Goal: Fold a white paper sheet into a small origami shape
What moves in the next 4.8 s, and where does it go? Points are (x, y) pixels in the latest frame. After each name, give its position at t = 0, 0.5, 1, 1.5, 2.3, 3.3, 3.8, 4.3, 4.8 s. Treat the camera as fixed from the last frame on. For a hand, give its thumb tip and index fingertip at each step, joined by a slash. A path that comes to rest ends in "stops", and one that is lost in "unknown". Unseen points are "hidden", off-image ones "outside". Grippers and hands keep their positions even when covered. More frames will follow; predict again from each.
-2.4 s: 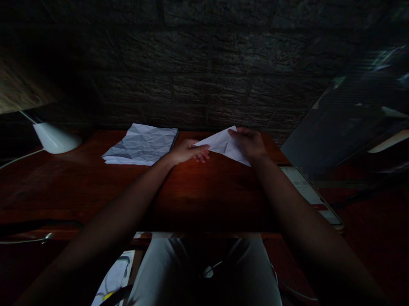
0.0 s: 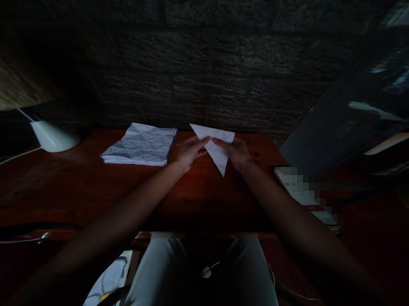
white folded paper triangle: (217, 144) (215, 146) (216, 147) (211, 148) (214, 144) (208, 140) (211, 142) (214, 148) (215, 150)
left hand: (208, 134)/(205, 137) (190, 125)/(188, 126) (206, 136)/(202, 133) (195, 126)/(189, 130) (216, 142)/(212, 141) (208, 136)/(205, 137) (211, 137)/(208, 137) (215, 143)/(213, 145) (218, 149)/(215, 152)
right hand: (212, 139)/(215, 137) (209, 139)/(213, 137) (210, 140)/(213, 138) (205, 142)/(208, 139) (212, 136)/(214, 137) (215, 135)/(217, 136) (216, 133)/(217, 136) (213, 137)/(214, 140) (222, 129)/(224, 130)

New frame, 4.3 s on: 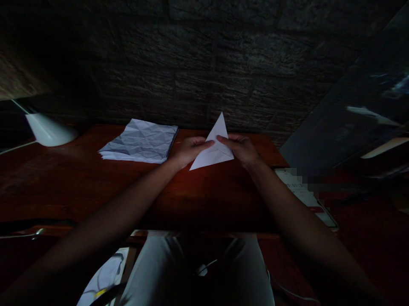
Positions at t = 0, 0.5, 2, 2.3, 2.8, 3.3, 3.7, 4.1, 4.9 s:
white folded paper triangle: (215, 147) (217, 149) (222, 162) (220, 161) (221, 161) (220, 159) (219, 162) (220, 161) (212, 146)
left hand: (216, 142)/(214, 145) (220, 149)/(217, 152) (227, 160)/(221, 164) (226, 157)/(221, 160) (227, 158)/(221, 163) (223, 148)/(217, 158) (225, 151)/(218, 160) (226, 150)/(218, 160) (215, 139)/(211, 146)
right hand: (216, 136)/(216, 139) (225, 128)/(226, 130) (232, 125)/(232, 126) (211, 142)/(215, 145) (234, 122)/(234, 128) (214, 141)/(217, 141) (225, 130)/(227, 130) (227, 126)/(227, 130) (214, 139)/(216, 141)

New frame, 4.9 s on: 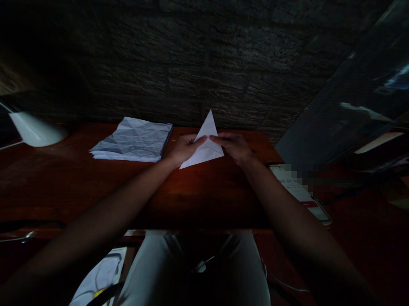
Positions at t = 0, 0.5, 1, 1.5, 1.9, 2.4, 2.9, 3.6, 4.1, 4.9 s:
white folded paper triangle: (206, 144) (199, 135) (198, 133) (202, 132) (203, 129) (203, 130) (203, 131) (199, 132) (196, 135) (199, 137)
left hand: (209, 136)/(206, 143) (202, 129)/(201, 134) (201, 130)/(198, 131) (201, 128)/(198, 129) (201, 132)/(201, 126) (201, 135)/(202, 127) (200, 134)/(201, 125) (193, 116)/(198, 128) (201, 127)/(200, 133) (202, 134)/(201, 138)
right hand: (208, 136)/(210, 138) (207, 137)/(211, 139) (208, 139)/(210, 141) (209, 139)/(215, 128) (211, 132)/(215, 128) (211, 134)/(212, 124) (212, 133)/(211, 126) (209, 133)/(208, 131) (206, 135)/(209, 136) (210, 135)/(213, 135)

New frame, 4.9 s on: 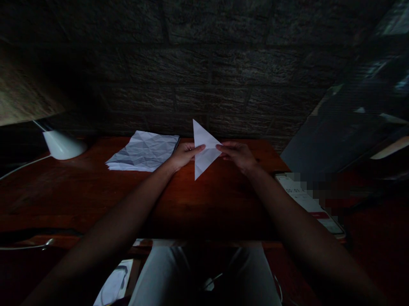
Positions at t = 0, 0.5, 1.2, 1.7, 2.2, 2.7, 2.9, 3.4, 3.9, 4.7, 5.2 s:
white folded paper triangle: (204, 148) (203, 146) (208, 141) (207, 141) (206, 145) (203, 150) (199, 154) (205, 154) (205, 152) (198, 154) (201, 154)
left hand: (207, 146)/(206, 149) (213, 149)/(213, 153) (210, 146)/(212, 153) (205, 145)/(205, 139) (202, 140)/(202, 141) (206, 147)/(204, 140) (206, 144)/(203, 142) (207, 147)/(205, 143) (207, 145)/(204, 139) (206, 143)/(202, 139) (208, 145)/(205, 142)
right hand: (214, 146)/(217, 145) (214, 144)/(216, 146) (218, 140)/(220, 142) (217, 140)/(221, 136) (210, 150)/(211, 136) (209, 154)/(207, 141) (206, 156)/(204, 141) (212, 144)/(209, 146) (212, 144)/(213, 143) (208, 148)/(214, 148) (207, 151)/(209, 147)

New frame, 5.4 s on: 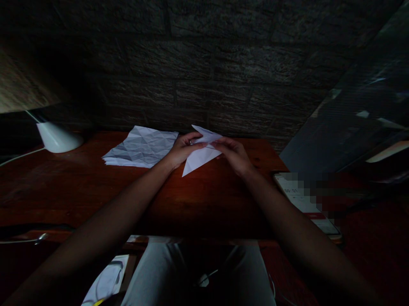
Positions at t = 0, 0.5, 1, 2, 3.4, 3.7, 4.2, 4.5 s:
white folded paper triangle: (202, 149) (207, 151) (208, 150) (203, 148) (201, 154) (199, 154) (199, 158) (205, 149)
left hand: (208, 145)/(206, 138) (208, 145)/(206, 142) (208, 143)/(206, 137) (202, 137)/(203, 137) (208, 139)/(204, 141) (210, 140)/(205, 142) (186, 122)/(184, 132) (195, 129)/(195, 136)
right hand: (211, 144)/(212, 143) (216, 142)/(215, 139) (214, 142)/(214, 140) (210, 145)/(208, 141) (206, 148)/(208, 146) (203, 148)/(206, 146) (203, 151)/(205, 148) (211, 144)/(213, 144)

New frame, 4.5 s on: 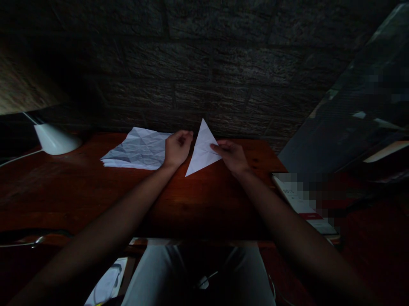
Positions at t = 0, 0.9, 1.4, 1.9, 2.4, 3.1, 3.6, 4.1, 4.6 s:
left hand: (194, 131)/(194, 137) (208, 141)/(201, 143) (207, 141)/(204, 142) unknown
right hand: (210, 145)/(212, 145) (207, 146)/(208, 144) (210, 145)/(210, 144) (212, 145)/(212, 144) (211, 144)/(213, 144) (210, 144)/(207, 138) (210, 144)/(206, 139) (208, 143)/(205, 139) (209, 141)/(211, 134)

